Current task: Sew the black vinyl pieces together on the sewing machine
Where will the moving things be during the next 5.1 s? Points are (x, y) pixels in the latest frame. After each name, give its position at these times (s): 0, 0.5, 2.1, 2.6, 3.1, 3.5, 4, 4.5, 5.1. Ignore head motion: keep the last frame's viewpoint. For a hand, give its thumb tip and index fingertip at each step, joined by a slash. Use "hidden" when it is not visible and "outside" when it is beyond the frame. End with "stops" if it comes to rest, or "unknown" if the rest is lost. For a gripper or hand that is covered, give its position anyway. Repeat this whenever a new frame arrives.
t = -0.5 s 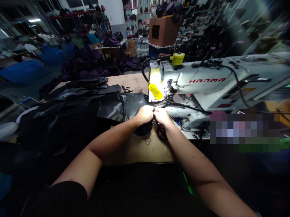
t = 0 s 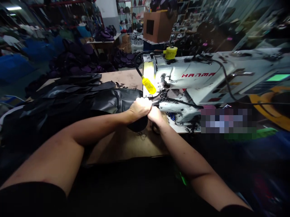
black vinyl oval bag panel: (123, 104) (130, 113) (125, 105) (127, 110) (128, 110) (127, 111) (132, 110) (132, 112) (131, 100)
left hand: (147, 105)/(146, 105) (144, 104)/(143, 106) (149, 111)/(148, 111) (149, 109)/(148, 107) (142, 126)/(142, 127) (144, 123)/(141, 121) (141, 121)/(143, 116) (147, 126)/(149, 126) (144, 115)/(148, 112)
right hand: (147, 111)/(145, 111) (150, 116)/(147, 115) (146, 111)/(145, 110) (148, 112)/(148, 113) (145, 114)/(149, 119) (142, 120)/(144, 122) (142, 121)/(142, 124) unknown

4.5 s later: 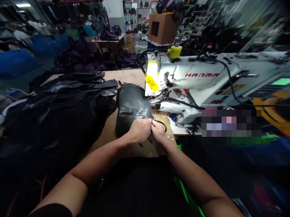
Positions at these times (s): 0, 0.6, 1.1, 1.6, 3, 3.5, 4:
black vinyl oval bag panel: (134, 110) (133, 98) (133, 95) (129, 94) (125, 97) (123, 99) (129, 104)
left hand: (148, 124)/(149, 125) (146, 114)/(149, 111) (147, 114)/(146, 114) (148, 111)/(145, 109) (150, 112)/(149, 112) (145, 115)/(144, 117) (135, 93)/(134, 90)

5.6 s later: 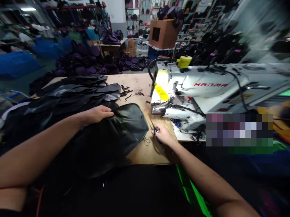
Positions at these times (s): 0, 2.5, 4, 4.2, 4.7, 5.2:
black vinyl oval bag panel: (121, 133) (114, 139) (136, 147) (136, 147) (137, 146) (136, 138)
left hand: (114, 111)/(108, 115) (110, 117)/(109, 123) (137, 125)/(136, 118) (140, 133)/(138, 124) (139, 138)/(139, 130) (146, 151)/(145, 139)
right hand: (153, 130)/(153, 127) (145, 120)/(136, 123) (147, 138)/(149, 138) (143, 130)/(141, 123) (139, 126)/(138, 121) (164, 139)/(161, 133)

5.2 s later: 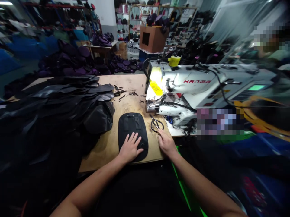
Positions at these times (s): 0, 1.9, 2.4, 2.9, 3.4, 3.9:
black vinyl strip with orange trim: hidden (75, 216) (111, 136) (123, 142) (125, 140) (127, 139)
left hand: (143, 149)/(141, 137) (64, 208)/(56, 213) (85, 140)/(84, 146) (117, 139)/(117, 137) (119, 133)/(121, 133) (107, 146)/(112, 145)
right hand: (160, 136)/(156, 130) (139, 137)/(136, 136) (141, 130)/(134, 131) (129, 137)/(129, 132) (138, 138)/(137, 136) unknown

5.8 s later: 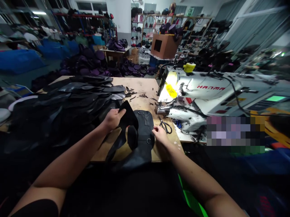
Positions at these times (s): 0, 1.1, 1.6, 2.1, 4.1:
black vinyl oval bag panel: (144, 128) (137, 123) (113, 95) hidden hidden
black vinyl strip with orange trim: (127, 133) (128, 146) (131, 143) (134, 130) (142, 137)
black vinyl oval bag panel: hidden hidden hidden (212, 174) (152, 151)
left hand: (129, 109)/(125, 116) (134, 132)/(132, 140) (135, 128)/(137, 131) (142, 105)/(141, 109) (145, 118)/(141, 120)
right hand: (152, 129)/(152, 127) (145, 125)/(147, 125) (118, 92)/(120, 90) (208, 160)/(216, 156) (155, 142)/(152, 135)

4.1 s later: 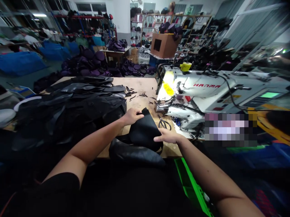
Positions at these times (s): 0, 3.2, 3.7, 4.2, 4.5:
black vinyl strip with orange trim: (141, 134) (151, 122) (149, 117) (147, 113) (148, 111)
black vinyl oval bag panel: (152, 148) (153, 146) (155, 145) (154, 133) (154, 128)
left hand: (145, 116)/(140, 118) (159, 117)/(156, 114) (156, 124)/(157, 121) (161, 119)/(157, 115) (159, 115)/(158, 115)
right hand: (154, 138)/(152, 132) (162, 134)/(156, 131) (163, 133)/(161, 134) (161, 121)/(158, 119) (159, 114)/(157, 112)

